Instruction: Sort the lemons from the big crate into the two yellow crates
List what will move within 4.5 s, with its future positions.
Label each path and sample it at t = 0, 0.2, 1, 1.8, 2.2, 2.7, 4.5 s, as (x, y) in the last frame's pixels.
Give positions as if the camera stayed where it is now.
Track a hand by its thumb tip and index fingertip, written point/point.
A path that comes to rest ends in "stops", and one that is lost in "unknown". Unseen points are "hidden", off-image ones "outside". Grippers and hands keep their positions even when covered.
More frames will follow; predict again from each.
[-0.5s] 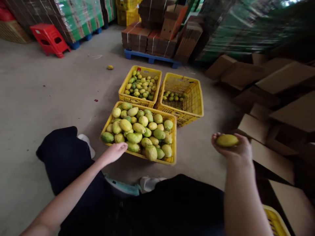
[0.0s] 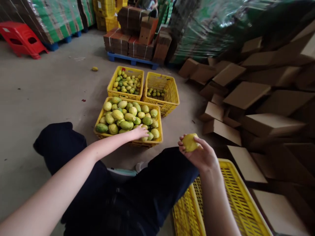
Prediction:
small yellow lemon: (190, 142) (183, 140) (150, 97) (139, 95) (137, 96) (139, 103) hidden
large bumpy yellow-green lemon: (144, 134) (144, 134) (127, 85) (127, 88) (125, 85) (130, 88) (124, 92)
left hand: (147, 140)/(149, 137) (149, 131)/(149, 129) (123, 85)/(129, 86) (123, 92)/(126, 91) (122, 90)/(122, 90) (126, 94)/(128, 93) (123, 98)/(128, 97)
right hand: (189, 137)/(186, 133) (185, 139)/(181, 133) (142, 102)/(149, 94) (136, 98)/(141, 93) (133, 100)/(139, 92) (139, 95)/(139, 101) unknown

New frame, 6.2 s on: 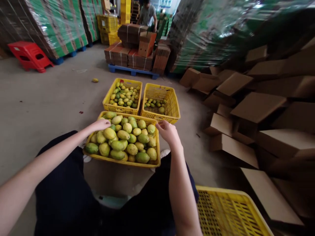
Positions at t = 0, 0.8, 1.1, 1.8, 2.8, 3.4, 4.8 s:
large smooth yellow lemon: (109, 133) (111, 130) (103, 114) (93, 115) (101, 123) (104, 130) (112, 128)
blemished yellow lemon: hidden hidden hidden (139, 132) (158, 126) (133, 130) (131, 131)
right hand: (155, 124)/(155, 125) (137, 125)/(137, 125) (139, 123)/(138, 126) (134, 132)/(139, 130) (160, 119)/(155, 118) (137, 119)/(131, 123) (133, 120)/(130, 123)

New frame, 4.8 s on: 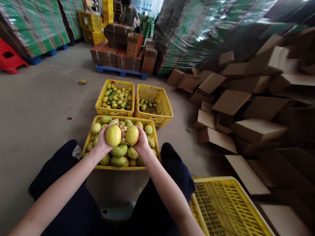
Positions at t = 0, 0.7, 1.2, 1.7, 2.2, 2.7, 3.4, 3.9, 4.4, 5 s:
large smooth yellow lemon: (113, 136) (111, 138) (116, 129) (119, 131) (118, 130) (115, 129) (106, 124) (116, 132) (119, 136) (131, 128)
blemished yellow lemon: (132, 136) (134, 138) (131, 135) (134, 128) (133, 129) (128, 128) (129, 128) (127, 129) (121, 127) (114, 126)
left hand: (113, 125)/(115, 124) (109, 129)/(114, 126) (116, 119)/(119, 119) (118, 119)/(119, 119) (115, 119)/(118, 119) (111, 119)/(115, 120) (99, 115)/(107, 117) (115, 121)/(120, 120) unknown
right hand: (134, 125)/(130, 127) (138, 129)/(133, 131) (135, 125)/(130, 128) (137, 122)/(135, 122) (138, 123)/(135, 122) (127, 128)/(128, 122) (126, 129)/(131, 121) (126, 125)/(126, 121) (111, 139)/(119, 128) (124, 132)/(130, 121)

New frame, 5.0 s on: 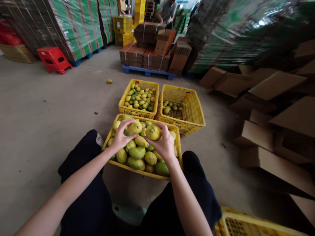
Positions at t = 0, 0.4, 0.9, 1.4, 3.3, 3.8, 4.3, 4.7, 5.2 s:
large smooth yellow lemon: (153, 132) (152, 132) (157, 135) (158, 135) (153, 147) (172, 128) hidden hidden hidden
left hand: (138, 135)/(133, 121) (137, 135)/(131, 120) (128, 123)/(135, 122) (135, 122)/(141, 118) (128, 143)/(126, 140) (124, 144)/(124, 142) (123, 144)/(125, 140) (116, 152)/(123, 138) (119, 145)/(126, 138)
right hand: (145, 136)/(153, 125) (143, 136)/(152, 125) (163, 125)/(150, 122) (169, 126)/(156, 121) (154, 141)/(152, 140) (177, 124)/(175, 123) (174, 132)/(173, 128) (177, 135)/(179, 132) (158, 138)/(159, 136)

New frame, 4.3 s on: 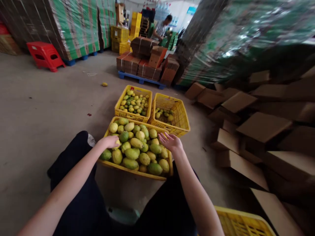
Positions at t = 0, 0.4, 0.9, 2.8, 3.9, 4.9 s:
large ridged green lemon: hidden (115, 143) (120, 142) (114, 124) (113, 124) (142, 131)
pale green lemon: hidden hidden hidden hidden (139, 130) (158, 135)
left hand: (119, 145)/(120, 141) (111, 153)/(118, 139) (118, 144)/(123, 139) (107, 119)/(113, 115) (104, 118)/(114, 114) (143, 139)/(143, 123)
right hand: (166, 135)/(165, 131) (169, 137)/(171, 134) (152, 139)/(153, 137) (142, 143)/(147, 141) (135, 133)/(140, 128) (150, 139)/(162, 131)

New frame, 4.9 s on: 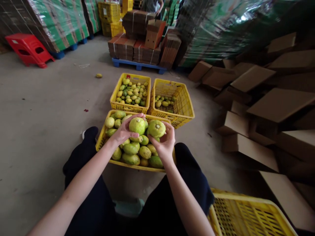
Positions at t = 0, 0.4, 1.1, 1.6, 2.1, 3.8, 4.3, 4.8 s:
large ridged green lemon: (137, 126) (138, 127) (134, 128) (131, 126) (132, 133) (133, 130) (135, 135) (150, 131)
pale green lemon: (156, 128) (154, 129) (148, 133) (153, 131) (153, 139) (148, 130) (145, 127) (141, 125)
left hand: (139, 134)/(138, 116) (135, 124)/(135, 112) (133, 119)/(134, 120) (129, 118)/(133, 113) (131, 119)/(133, 123) (130, 120)/(135, 118) unknown
right hand: (147, 134)/(161, 123) (145, 135)/(158, 125) (147, 127)/(148, 130) (158, 124)/(153, 125) (156, 129)/(148, 131) (148, 124)/(150, 122) (127, 139)/(135, 129) (150, 129)/(149, 124)

